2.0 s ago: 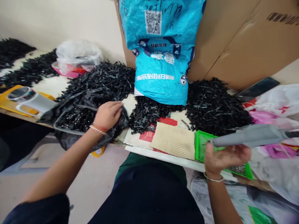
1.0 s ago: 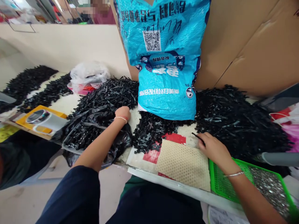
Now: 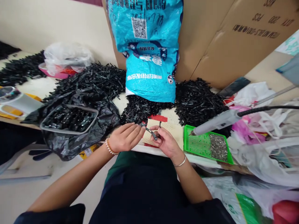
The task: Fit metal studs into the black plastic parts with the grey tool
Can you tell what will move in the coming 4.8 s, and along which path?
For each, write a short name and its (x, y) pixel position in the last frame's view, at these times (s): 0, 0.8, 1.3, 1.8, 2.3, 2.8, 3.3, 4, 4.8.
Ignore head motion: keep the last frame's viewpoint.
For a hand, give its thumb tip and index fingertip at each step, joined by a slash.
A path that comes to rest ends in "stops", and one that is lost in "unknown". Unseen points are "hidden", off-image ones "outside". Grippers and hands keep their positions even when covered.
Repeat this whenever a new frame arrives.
curved black plastic strip: (159, 126) (159, 133) (154, 135) (153, 134) (154, 140) (152, 130) (158, 134) (163, 146) (161, 145)
black plastic strip: (150, 131) (151, 130) (152, 139) (156, 133) (151, 135) (148, 124) (153, 130) (161, 139) (161, 137)
short black plastic link: hidden hidden hidden hidden (161, 112) (157, 121) (159, 126) (163, 129) (163, 128)
left hand: (141, 135)/(145, 130) (155, 133)/(155, 134) (155, 136)/(153, 141) (157, 135)/(157, 139) (153, 135)/(152, 142) (148, 125)/(150, 131) (155, 132)/(156, 135) (164, 141)/(162, 147) (163, 139)/(160, 144)
right hand: (155, 131)/(150, 130) (163, 137)/(161, 126) (159, 141)/(155, 136) (161, 142)/(157, 135) (159, 113)/(161, 110) (158, 125)/(159, 122) (159, 128)/(160, 123) (160, 134)/(158, 125) (161, 133)/(159, 122)

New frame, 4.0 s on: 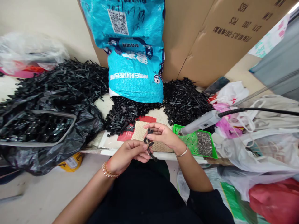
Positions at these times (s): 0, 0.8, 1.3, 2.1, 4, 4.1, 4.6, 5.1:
grey electric screwdriver: (201, 123) (201, 123) (201, 123) (201, 123) (201, 123) (201, 123) (201, 123) (208, 113)
curved black plastic strip: (150, 151) (149, 149) (147, 148) (146, 147) (153, 127) (152, 130) (158, 135) (168, 137)
black plastic strip: (148, 143) (148, 141) (147, 140) (146, 138) (146, 124) (146, 128) (154, 127) (168, 129)
short black plastic link: (149, 133) (150, 131) (150, 130) (149, 128) (150, 123) (150, 127) (158, 129) (170, 133)
left hand: (150, 146)/(149, 151) (150, 143)/(148, 148) (149, 141)/(147, 146) (148, 139)/(147, 145) (152, 126)/(148, 128) (152, 127)/(148, 131) (160, 131)/(155, 131) (174, 134)/(168, 133)
right hand: (147, 138)/(144, 129) (148, 137)/(146, 125) (149, 136)/(146, 126) (148, 134)/(144, 125) (154, 132)/(153, 127) (153, 132)/(152, 128) (198, 124)/(220, 120) (187, 115)/(188, 113)

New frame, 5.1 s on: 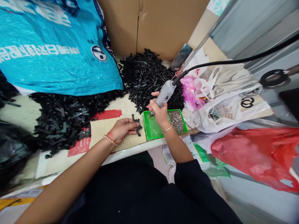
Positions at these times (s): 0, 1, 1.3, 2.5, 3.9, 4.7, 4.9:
grey electric screwdriver: (164, 95) (162, 121) (166, 98) (159, 99) (156, 99) (155, 101) (151, 100)
right hand: (151, 99)/(153, 95) (149, 127)/(148, 123) (152, 103)/(153, 100) (147, 104)/(148, 102) (146, 99)/(147, 99) (142, 104)/(144, 102) (138, 106)/(140, 105)

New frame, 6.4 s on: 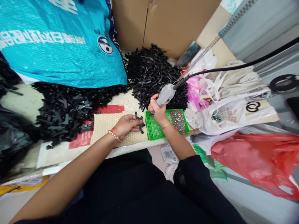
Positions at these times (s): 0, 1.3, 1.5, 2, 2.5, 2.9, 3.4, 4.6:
grey electric screwdriver: (164, 96) (169, 105) (169, 104) (168, 106) (162, 111) (173, 104) (165, 94) (163, 96)
right hand: (151, 100)/(152, 99) (151, 107)/(152, 105) (152, 107)/(153, 105) (151, 108)/(152, 106) (144, 117)/(146, 113) (153, 107)/(153, 102) (152, 96)/(154, 95) (149, 100)/(151, 99)

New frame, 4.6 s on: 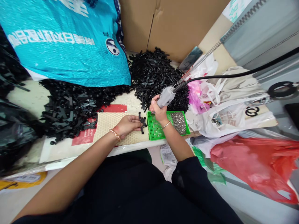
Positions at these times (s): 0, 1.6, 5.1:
grey electric screwdriver: (165, 98) (169, 103) (194, 101)
left hand: (145, 125)/(143, 121) (145, 125)/(143, 121) outside/(19, 110)
right hand: (152, 100)/(154, 99) (152, 104)/(153, 102) (139, 93)/(139, 94)

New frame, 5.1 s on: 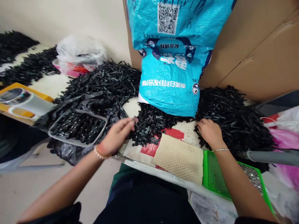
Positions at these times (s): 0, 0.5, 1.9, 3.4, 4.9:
black plastic strip: (135, 119) (173, 159) (183, 162) (161, 162) (185, 188)
curved black plastic strip: hidden (217, 123) (185, 164) (165, 172) (189, 201)
short black plastic link: hidden hidden hidden (173, 128) (185, 169)
left hand: (136, 122)/(136, 122) (176, 167)/(173, 158) (188, 175)/(180, 163) (163, 164)/(162, 168) (190, 195)/(185, 193)
right hand: (200, 126)/(198, 126) (218, 124)/(220, 122) (192, 172)/(190, 167) (173, 130)/(173, 129) (188, 173)/(187, 163)

